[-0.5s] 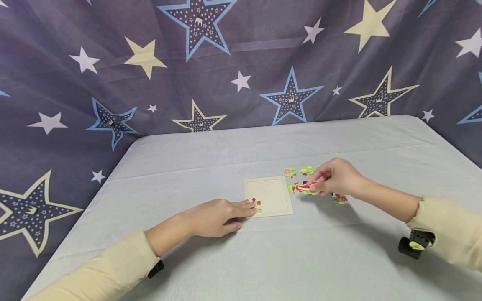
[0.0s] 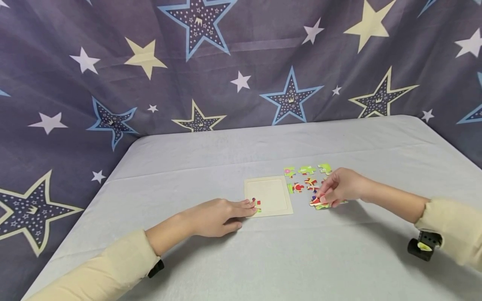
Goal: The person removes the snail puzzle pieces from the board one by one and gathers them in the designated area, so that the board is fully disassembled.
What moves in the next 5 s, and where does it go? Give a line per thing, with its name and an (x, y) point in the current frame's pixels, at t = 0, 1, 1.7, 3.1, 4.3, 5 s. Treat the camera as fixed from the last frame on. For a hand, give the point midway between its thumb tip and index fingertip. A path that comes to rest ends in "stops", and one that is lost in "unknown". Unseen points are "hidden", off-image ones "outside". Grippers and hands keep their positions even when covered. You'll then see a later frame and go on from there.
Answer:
green corner puzzle piece: (256, 206) (256, 206) (256, 206) (255, 205) (254, 205) (268, 203)
right hand: (314, 201) (312, 192) (269, 203) (252, 204) (251, 201) (263, 199)

